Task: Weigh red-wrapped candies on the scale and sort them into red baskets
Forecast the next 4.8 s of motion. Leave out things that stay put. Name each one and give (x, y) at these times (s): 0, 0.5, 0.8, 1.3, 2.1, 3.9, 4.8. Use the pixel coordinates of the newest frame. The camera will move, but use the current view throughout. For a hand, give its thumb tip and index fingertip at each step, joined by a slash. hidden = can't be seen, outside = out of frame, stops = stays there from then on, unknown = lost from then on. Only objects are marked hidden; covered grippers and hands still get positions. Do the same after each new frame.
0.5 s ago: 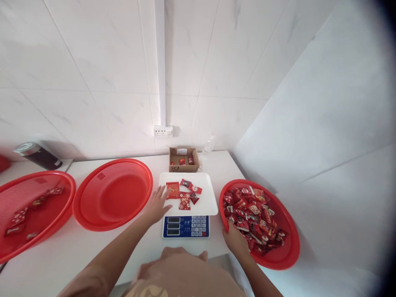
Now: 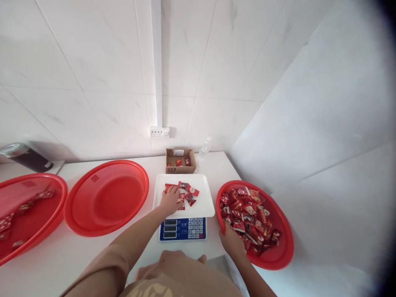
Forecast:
pair of square red candy packets: (175, 196) (149, 184) (137, 190) (115, 201) stops
long red candy with white logo: (193, 191) (193, 191) (193, 191) (192, 191) (186, 197) hidden (109, 217)
red candy with dark label: (184, 186) (184, 186) (184, 186) (184, 186) (180, 195) hidden (104, 200)
left hand: (183, 203)/(182, 194) (153, 185)/(150, 179) (135, 198)/(129, 187) (138, 217)/(136, 206) (161, 215)/(161, 210) (102, 200)/(122, 195) (150, 207)/(157, 203)
right hand: (224, 230)/(224, 220) (222, 230)/(224, 218) (198, 210)/(200, 196) (195, 198)/(189, 193) (180, 202)/(181, 199) (232, 222)/(235, 211) (252, 211)/(253, 206)

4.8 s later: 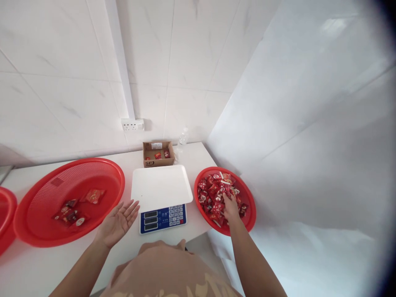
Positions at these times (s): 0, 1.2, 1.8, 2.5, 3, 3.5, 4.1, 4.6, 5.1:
red candy with white logo: hidden (152, 191) (158, 182) stops
red candy with white logo: hidden (174, 192) (167, 181) (170, 176) stops
red candy with white ends: hidden hidden hidden hidden hidden hidden hidden (158, 213) (156, 194)
dark red candy: hidden hidden hidden hidden hidden hidden (207, 191) (167, 205) (167, 186)
left hand: (125, 204)/(134, 198) (148, 195)/(143, 191) (138, 217)/(139, 216) (140, 217)/(140, 217) (148, 214)/(148, 214) (147, 216)/(147, 216) (148, 216)/(148, 216) (165, 212)/(163, 202) (159, 196)/(151, 191)
right hand: (224, 192)/(225, 189) (170, 191)/(171, 188) (165, 186)/(169, 174) (176, 187)/(174, 178) (205, 209)/(206, 199) (203, 198)/(204, 199) (209, 189)/(209, 187) (162, 210)/(158, 212) (170, 190)/(168, 195)

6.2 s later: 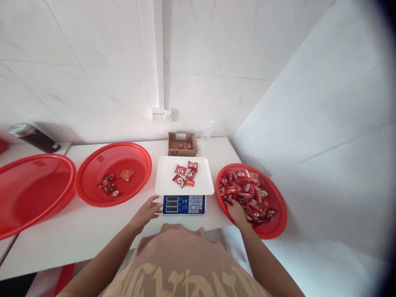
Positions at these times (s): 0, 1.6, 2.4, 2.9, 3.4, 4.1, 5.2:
large red plastic basket: (114, 174) (114, 174) (95, 242) (77, 243) (21, 220) stops
smaller red plastic basket: (32, 194) (32, 194) (32, 194) (32, 194) (28, 185) hidden (118, 169)
right hand: (226, 202)/(225, 200) (218, 202)/(218, 196) (218, 204)/(222, 198) stops

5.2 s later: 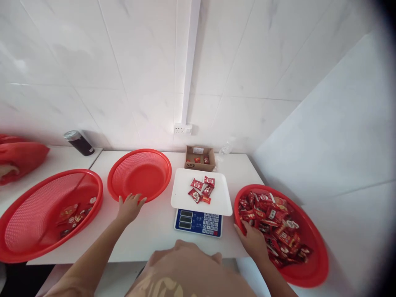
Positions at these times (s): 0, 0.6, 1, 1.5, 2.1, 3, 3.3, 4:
red candy with white logo: (197, 184) hidden hidden hidden (154, 173) (142, 171) stops
red candy with white logo: (209, 181) (209, 181) (209, 181) (209, 181) (209, 181) (209, 181) (202, 179) (192, 177)
red candy with white ends: (195, 195) hidden hidden hidden (153, 175) (132, 184) stops
dark red candy: (207, 191) (207, 191) (207, 191) (207, 191) (207, 191) (204, 185) (203, 183) (191, 179)
left hand: (145, 199)/(144, 196) (199, 203)/(203, 185) (200, 194)/(203, 185) (197, 195)/(200, 189) (158, 174)/(157, 166) (208, 207)/(216, 189) (211, 198)/(209, 185) (195, 179)/(195, 174)

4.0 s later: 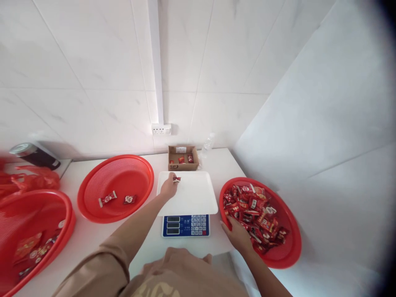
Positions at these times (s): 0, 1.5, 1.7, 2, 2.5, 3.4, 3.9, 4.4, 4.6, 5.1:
red candy with white logo: (176, 179) (128, 201) stops
dark red candy: (176, 181) (119, 205) stops
red candy with dark label: hidden hidden hidden hidden hidden hidden hidden (232, 199) (204, 202) (187, 197)
long red candy with white logo: hidden hidden hidden hidden hidden hidden hidden (217, 198) (191, 200) (173, 194)
small red candy: hidden hidden hidden hidden hidden hidden hidden (218, 212) (193, 214) (175, 208)
right hand: (223, 222)/(225, 216) (222, 221)/(224, 216) (222, 220)/(224, 215) (233, 216)/(233, 211) (228, 220)/(235, 209) (240, 212)/(245, 205) unknown

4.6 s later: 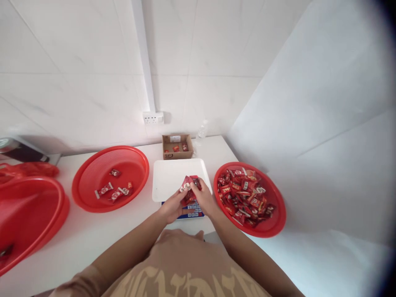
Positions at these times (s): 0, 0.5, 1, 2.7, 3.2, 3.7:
red candy with dark label: (196, 181) (182, 181) (174, 176) stops
long red candy with white logo: (186, 186) (169, 181) (185, 197) (189, 187) (184, 185) (178, 184)
small red candy: (188, 198) (171, 194) (179, 209) (178, 182) (177, 185) hidden
left hand: (187, 188)/(190, 187) (170, 182)/(171, 186) (182, 197)/(182, 199) unknown
right hand: (192, 181)/(191, 178) (185, 179)/(186, 173) (185, 188)/(184, 191) (229, 197)/(229, 193) (176, 190)/(177, 179) (179, 185)/(174, 179)

